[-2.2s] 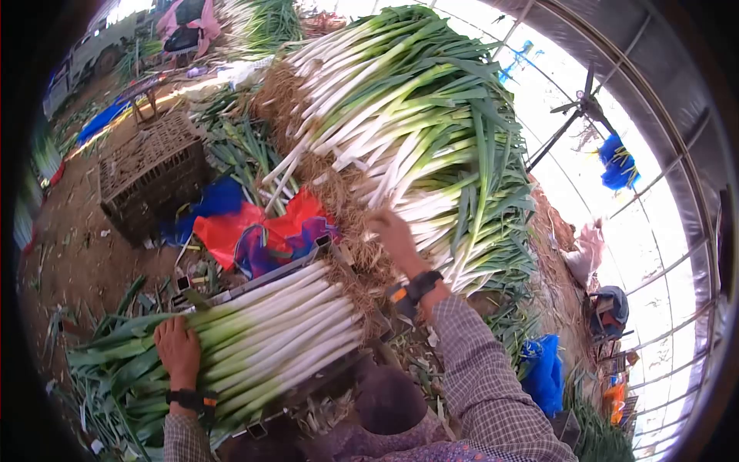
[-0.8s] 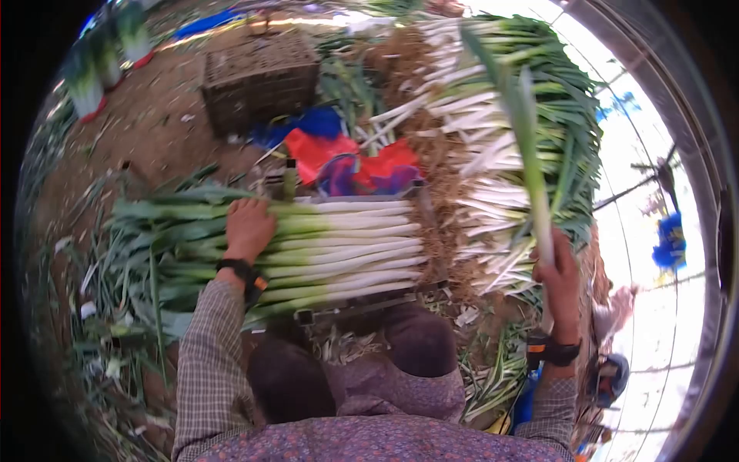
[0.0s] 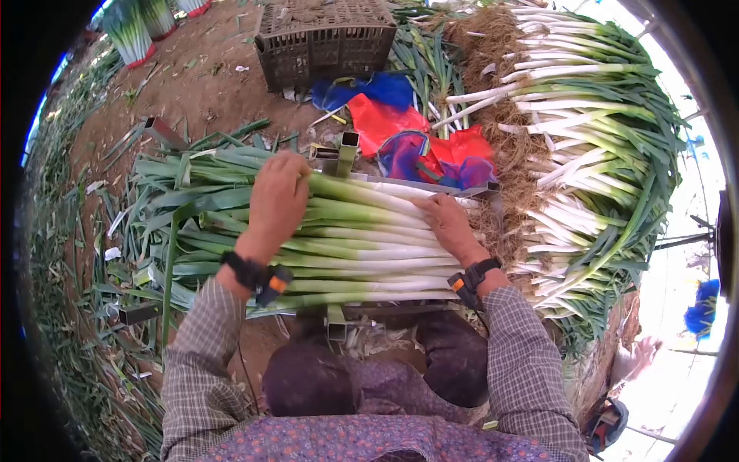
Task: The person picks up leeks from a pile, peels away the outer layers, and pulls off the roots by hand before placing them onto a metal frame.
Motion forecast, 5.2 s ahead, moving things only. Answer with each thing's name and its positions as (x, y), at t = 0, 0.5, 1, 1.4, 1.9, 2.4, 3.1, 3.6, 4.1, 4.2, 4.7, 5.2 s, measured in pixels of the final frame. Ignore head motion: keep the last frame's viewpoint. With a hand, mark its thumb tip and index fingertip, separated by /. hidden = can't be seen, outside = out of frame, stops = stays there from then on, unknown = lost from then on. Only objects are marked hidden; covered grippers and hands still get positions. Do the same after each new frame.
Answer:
leek with white stalk and green leaves: (346, 192) (349, 195) (357, 202) (346, 206) (366, 203) (366, 203) (366, 203) (366, 203) (366, 203) (366, 203) (366, 203) hidden
thick leek with roots: (510, 89) (510, 89) (510, 89) (510, 89) (510, 89) (510, 89) (510, 89) (513, 92) (512, 79) (520, 73) (652, 219) (390, 354)
thin leek: hidden hidden hidden hidden hidden hidden (511, 95) (506, 98) (508, 89) (517, 82) (675, 272) outside
left hand: (304, 184)/(308, 177) (318, 193)/(316, 184) (321, 196)/(317, 189) (329, 192)/(316, 181) (333, 189)/(321, 177) (328, 188)/(316, 184) (326, 180)/(316, 179) (326, 178)/(313, 179) (326, 173)/(314, 177) (325, 172)/(312, 177) (346, 182)/(342, 178) unknown
right hand: (424, 216)/(415, 205) (417, 206)/(418, 201) (428, 210)/(423, 202) (426, 213)/(422, 202) (424, 208)/(426, 198) (422, 210)/(427, 206) (544, 118)/(540, 116) (468, 101)/(470, 105) (486, 78)/(481, 82) (495, 70)/(487, 70) (655, 290)/(637, 274) outside

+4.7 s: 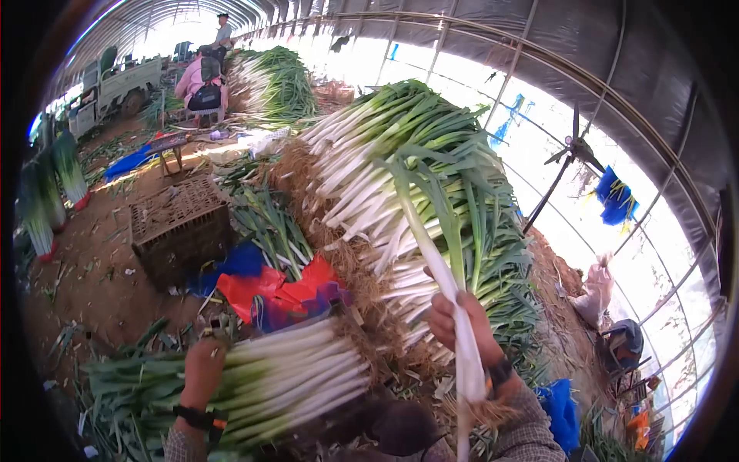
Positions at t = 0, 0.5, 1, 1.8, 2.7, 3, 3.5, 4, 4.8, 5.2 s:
thick leek with roots: (425, 245) (236, 394) hidden (186, 443) (146, 331) (175, 352) (156, 384) (153, 401) (161, 393) (163, 390)
thin leek: (457, 263) outside (216, 391) (226, 361) (226, 361) (226, 361) hidden hidden hidden hidden
left hand: (224, 352)/(222, 350) (117, 351)/(90, 309) unknown
right hand: (455, 288)/(432, 291) outside (240, 387)/(228, 373) outside (261, 353)/(259, 339) (260, 367)/(257, 351) (233, 409)/(233, 397) (209, 439)/(203, 426) (245, 423)/(237, 407) outside/(149, 438)

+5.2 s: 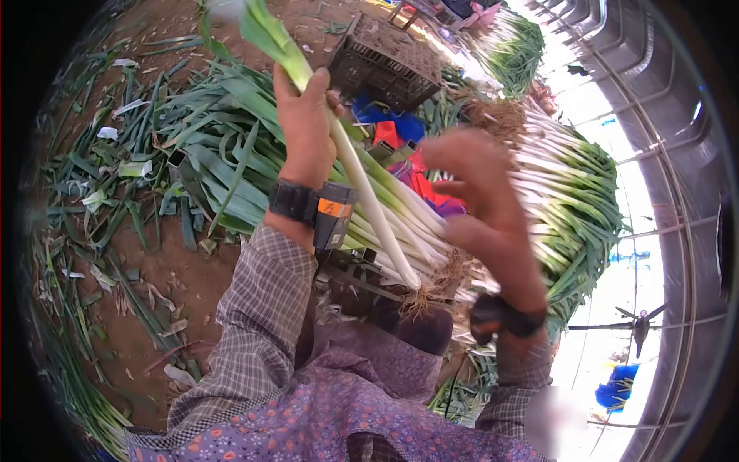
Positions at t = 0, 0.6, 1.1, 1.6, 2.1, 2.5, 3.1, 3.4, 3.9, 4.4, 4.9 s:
thick leek with roots: (339, 136) (367, 116) (374, 122) (388, 131) (363, 144) (354, 141) (375, 143) (383, 153) (385, 160) (341, 126) (364, 115)
wide white piece of leek skin: hidden hidden (404, 201) (420, 197) (447, 226) (517, 97) hidden hidden hidden hidden hidden
small white scrap of leek skin: hidden hidden hidden hidden hidden hidden hidden hidden (399, 235) (478, 253) hidden
left hand: (328, 74)/(294, 60) (349, 75)/(377, 70) (365, 80)/(381, 70) (389, 99)/(380, 74) (370, 93)/(338, 64) (360, 91)/(320, 66) (351, 80)/(381, 77) (368, 83)/(395, 78) (382, 91)/(379, 83) (331, 89)/(327, 97) (366, 104)/(373, 112)
right hand: (446, 231)/(454, 152) (398, 216)/(402, 198) (397, 226)/(410, 216) (421, 217)/(425, 206) (441, 247)/(442, 223) (527, 228)/(516, 171) (416, 247)/(418, 236) (410, 255)/(417, 244) (399, 250)/(411, 243) (467, 263)/(466, 251) (428, 231)/(439, 208)

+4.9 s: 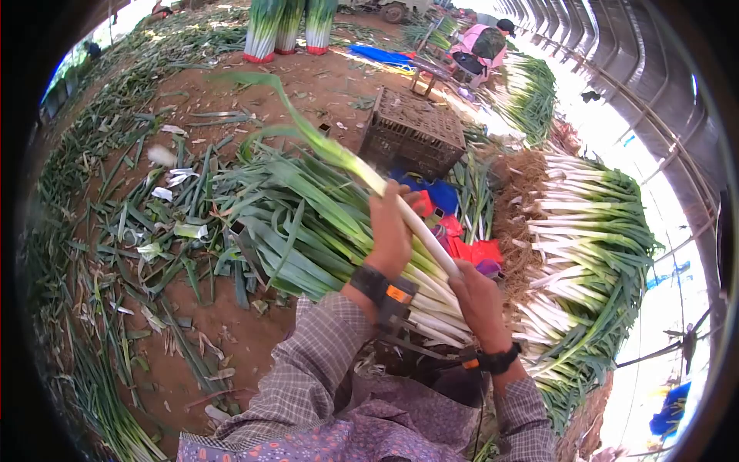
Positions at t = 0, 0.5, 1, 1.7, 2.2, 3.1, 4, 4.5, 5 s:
thick leek with roots: (387, 193) (449, 199) (449, 153) (397, 213) (442, 204) (411, 239) (400, 234) (401, 244) (406, 248)
left hand: (388, 184)/(395, 189) (341, 136)/(362, 130) (412, 243)/(405, 231) (412, 259)/(415, 241) (416, 252)/(415, 239) (415, 264)/(412, 242) (406, 225)/(406, 214) (394, 229)/(388, 226) (390, 230)/(387, 226)
right hand: (450, 286)/(458, 265) (531, 299)/(536, 277) (508, 222)/(508, 204) (456, 243)/(455, 232) (493, 242)/(495, 230) (442, 254)/(442, 246) (452, 274)/(449, 267) stops

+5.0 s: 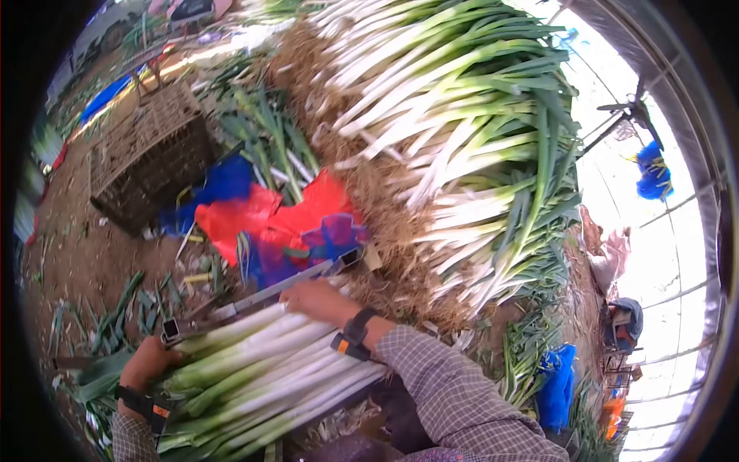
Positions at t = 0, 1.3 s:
left hand: (180, 359)/(177, 348) (187, 344)/(186, 336)
right hand: (291, 309)/(286, 302) (422, 117)/(427, 128)

